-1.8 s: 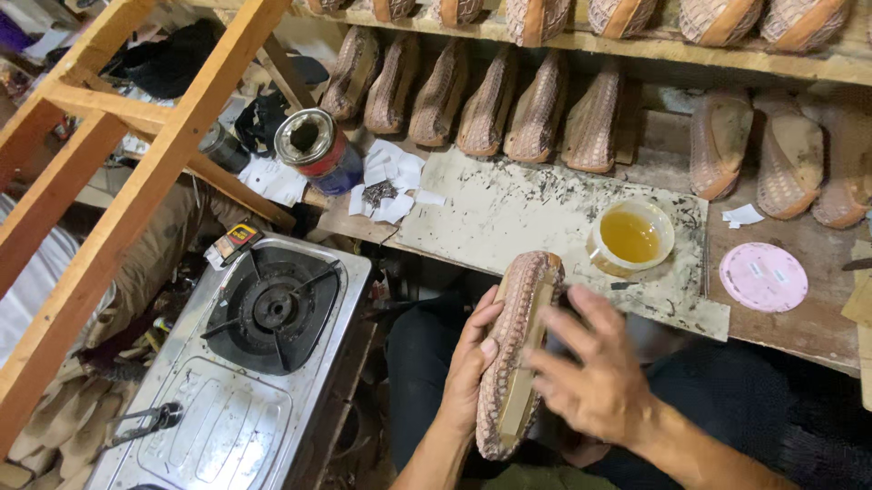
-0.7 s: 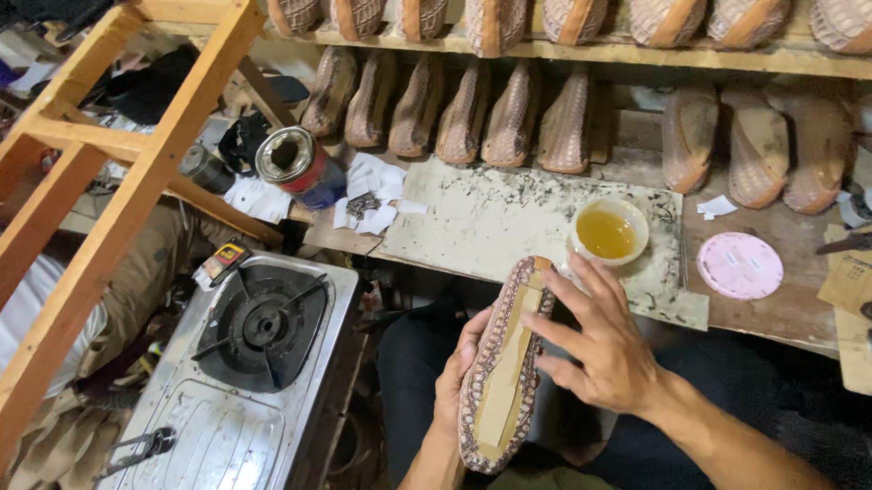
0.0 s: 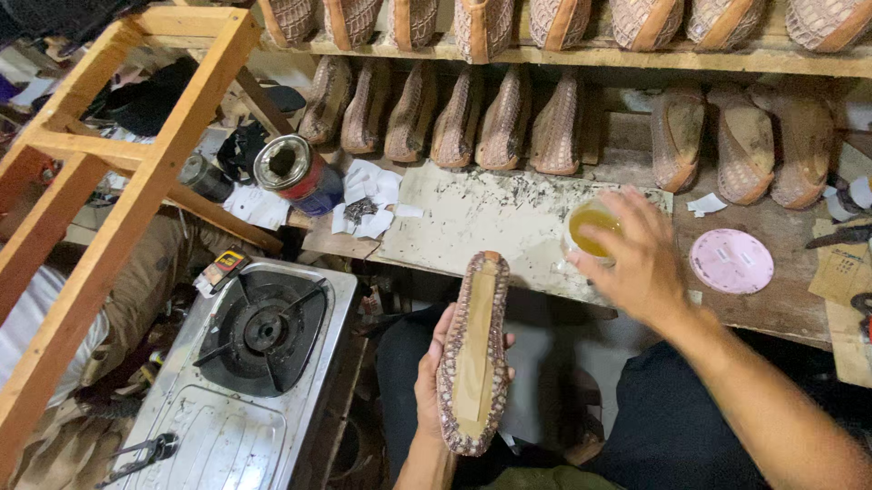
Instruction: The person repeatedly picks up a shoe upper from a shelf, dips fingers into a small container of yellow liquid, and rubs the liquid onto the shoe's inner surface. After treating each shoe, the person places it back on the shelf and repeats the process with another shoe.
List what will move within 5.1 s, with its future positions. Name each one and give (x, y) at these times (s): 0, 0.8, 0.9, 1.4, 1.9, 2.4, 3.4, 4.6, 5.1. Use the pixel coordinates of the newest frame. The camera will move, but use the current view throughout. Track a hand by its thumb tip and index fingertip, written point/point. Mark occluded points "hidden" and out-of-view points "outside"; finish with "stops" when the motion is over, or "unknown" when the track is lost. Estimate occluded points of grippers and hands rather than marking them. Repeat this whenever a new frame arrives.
pink woven shoe on a wooden last: (474, 351) (507, 331) (506, 328) (511, 324) (510, 335) (505, 337) (481, 343) (619, 118) (613, 124)
left hand: (429, 339)/(460, 303) (467, 311)/(500, 281) (465, 309)/(499, 278) (474, 304)/(494, 280) (476, 318)/(489, 284) (467, 315)/(489, 290) (435, 320)/(493, 323) (434, 338)/(440, 326) (438, 333)/(443, 328)
right hand: (570, 260)/(584, 233) (521, 413)/(496, 382) (529, 407)/(501, 376) (519, 395)/(501, 365) (515, 388)/(496, 358) (566, 296)/(573, 290) (571, 387)/(558, 292) (624, 122)/(666, 102) (620, 131)/(658, 122)

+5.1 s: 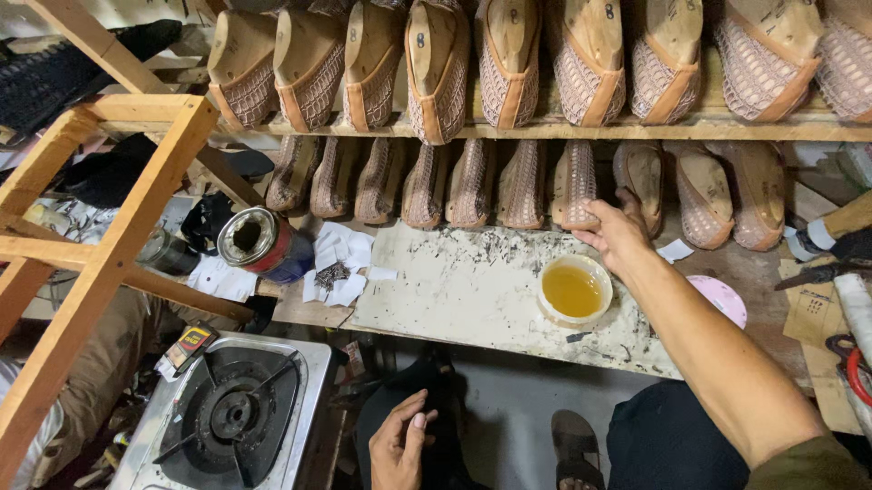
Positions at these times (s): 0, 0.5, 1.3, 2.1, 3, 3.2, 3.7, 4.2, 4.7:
pink woven shoe on a wooden last: (639, 182) (639, 182) (672, 224) (459, 445) (514, 459) (510, 460) (486, 450) (510, 461) (513, 463)
left hand: (417, 412)/(422, 403) (420, 413)/(424, 399) (434, 414)/(435, 394) (423, 433)/(456, 409) (486, 446)/(497, 383) (482, 444)/(495, 385) (445, 435)/(466, 370) (487, 454)/(497, 380) (493, 454)/(499, 385)
right hand: (582, 195)/(618, 181) (621, 215)/(650, 179) (707, 247)/(741, 201) (572, 334)/(583, 303) (524, 431)/(509, 377) (526, 445)/(500, 406) (563, 338)/(575, 296) (545, 434)/(521, 389) (530, 415)/(517, 382)

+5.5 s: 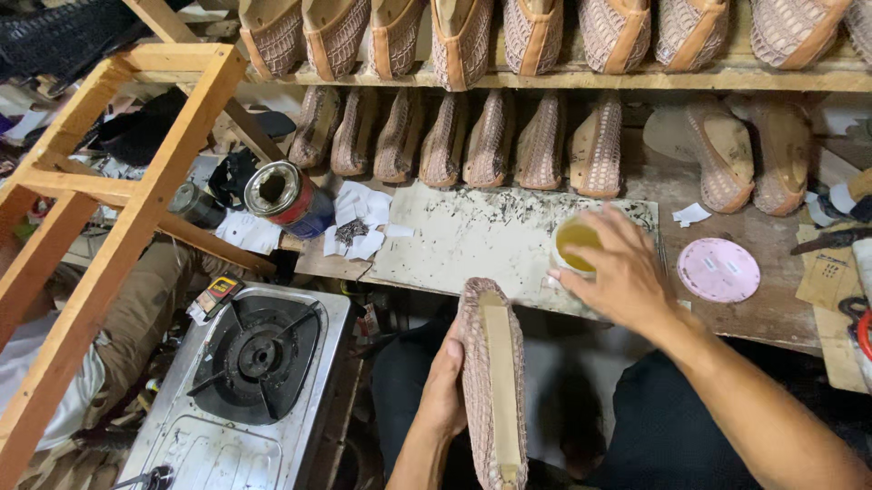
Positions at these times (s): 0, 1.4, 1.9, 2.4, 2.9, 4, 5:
pink woven shoe on a wooden last: (493, 387) (499, 388) (512, 392) (513, 403) (516, 403) (507, 389) (491, 371)
left hand: (455, 343)/(485, 304) (466, 335)/(493, 306) (484, 345)/(503, 309) (493, 357)/(503, 318) (500, 370)/(505, 323) (479, 376)/(493, 334) (466, 375)/(473, 331)
right hand: (556, 280)/(567, 254) (568, 280)/(582, 247) (540, 388)/(520, 358) (537, 375)/(516, 354) (542, 342)/(527, 322) (525, 385)/(503, 348) (574, 278)/(593, 261)

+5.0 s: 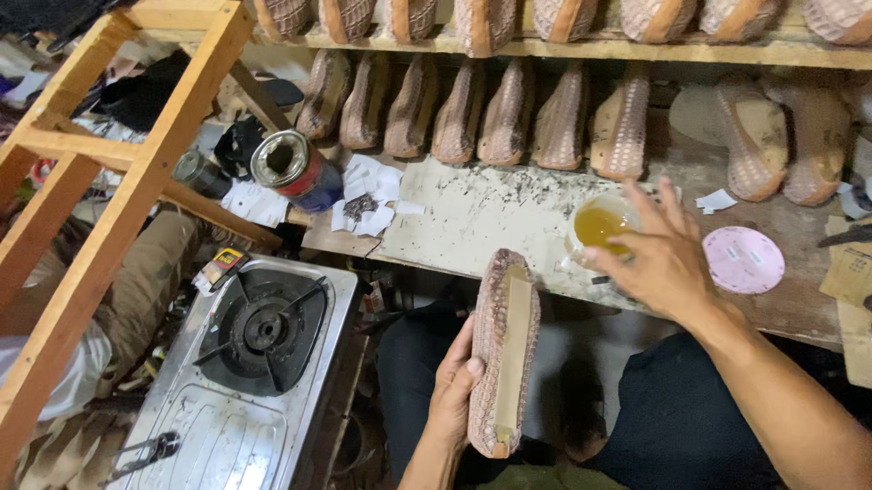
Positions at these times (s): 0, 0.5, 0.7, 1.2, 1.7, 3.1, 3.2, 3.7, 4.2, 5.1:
pink woven shoe on a wooden last: (503, 354) (526, 346) (526, 346) (517, 335) (505, 333) (513, 331) (509, 330) (505, 327) (523, 319) (508, 329)
left hand: (477, 357)/(484, 313) (501, 354)/(505, 305) (503, 355)/(505, 304) (491, 342)/(492, 295) (479, 341)/(481, 291) (485, 341)/(490, 294) (482, 337)/(487, 293) (477, 334)/(481, 289) (497, 326)/(500, 283) (478, 325)/(491, 288)
right hand: (593, 262)/(612, 246) (543, 386)/(522, 349) (541, 401)/(522, 364) (538, 404)/(520, 375) (594, 257)/(612, 247) (526, 427)/(506, 395) (540, 366)/(536, 342) (600, 253)/(613, 258) (522, 417)/(506, 379) (588, 257)/(604, 239)

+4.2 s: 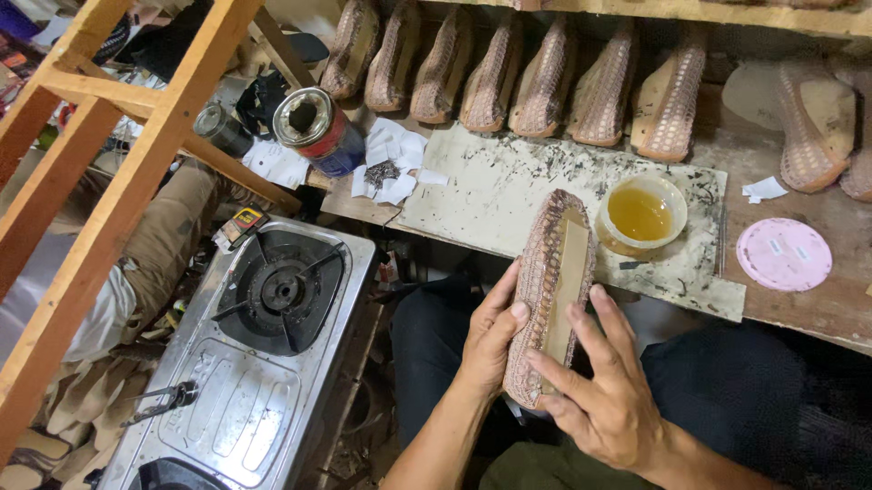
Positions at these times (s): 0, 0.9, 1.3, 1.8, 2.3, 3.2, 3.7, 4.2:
pink woven shoe on a wooden last: (550, 301) (534, 309) (552, 307) (543, 319) (548, 324) (544, 344) (571, 360) (496, 345)
left hand: (524, 306)/(528, 261) (504, 304)/(518, 265) (521, 302)/(537, 268) (511, 308)/(543, 272) (518, 325)/(526, 279) (538, 368)/(512, 277) (568, 396)/(549, 293) (421, 324)/(490, 290)
right hand: (546, 401)/(531, 361) (625, 240)/(644, 222) (542, 430)/(520, 391) (546, 445)/(527, 414) (554, 438)/(532, 409) (628, 263)/(616, 278) (576, 325)/(560, 290) (619, 241)/(643, 210)

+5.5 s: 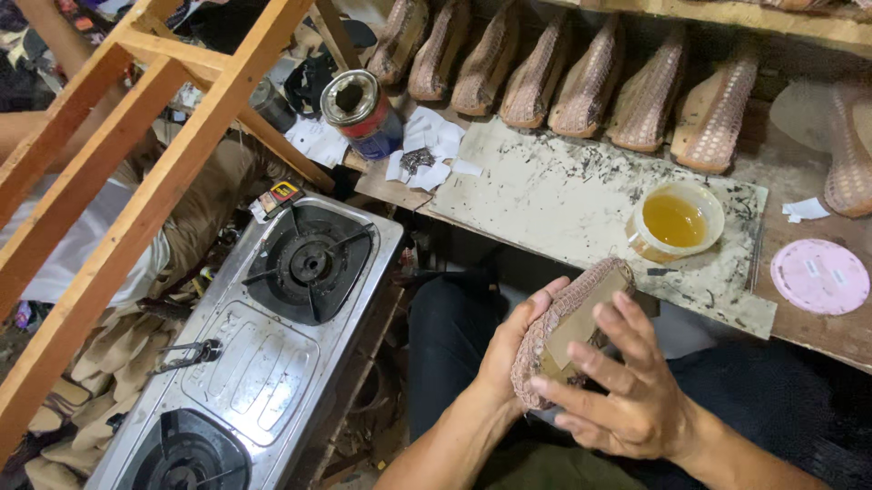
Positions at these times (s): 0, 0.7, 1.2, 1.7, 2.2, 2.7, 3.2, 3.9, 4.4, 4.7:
pink woven shoe on a wooden last: (570, 331) (569, 319) (544, 316) (553, 313) (565, 315) (572, 319) (540, 326) (552, 323) (567, 320) (570, 328)
left hand: (537, 295)/(571, 281) (541, 300)/(559, 269) (511, 293)/(534, 264) (520, 286)/(538, 265) (538, 293)/(552, 268) (542, 320)/(557, 281) (508, 316)/(524, 282) (522, 304)/(537, 271) (539, 309)/(553, 272) (540, 323)/(555, 282)
right hand: (556, 418)/(537, 389) (561, 403)/(547, 374) (640, 250)/(669, 211) (630, 318)/(613, 328) (555, 403)/(542, 370) (578, 378)/(563, 349) (636, 284)/(641, 264) (640, 306)/(625, 310) (569, 386)/(554, 351) (580, 363)/(564, 338)

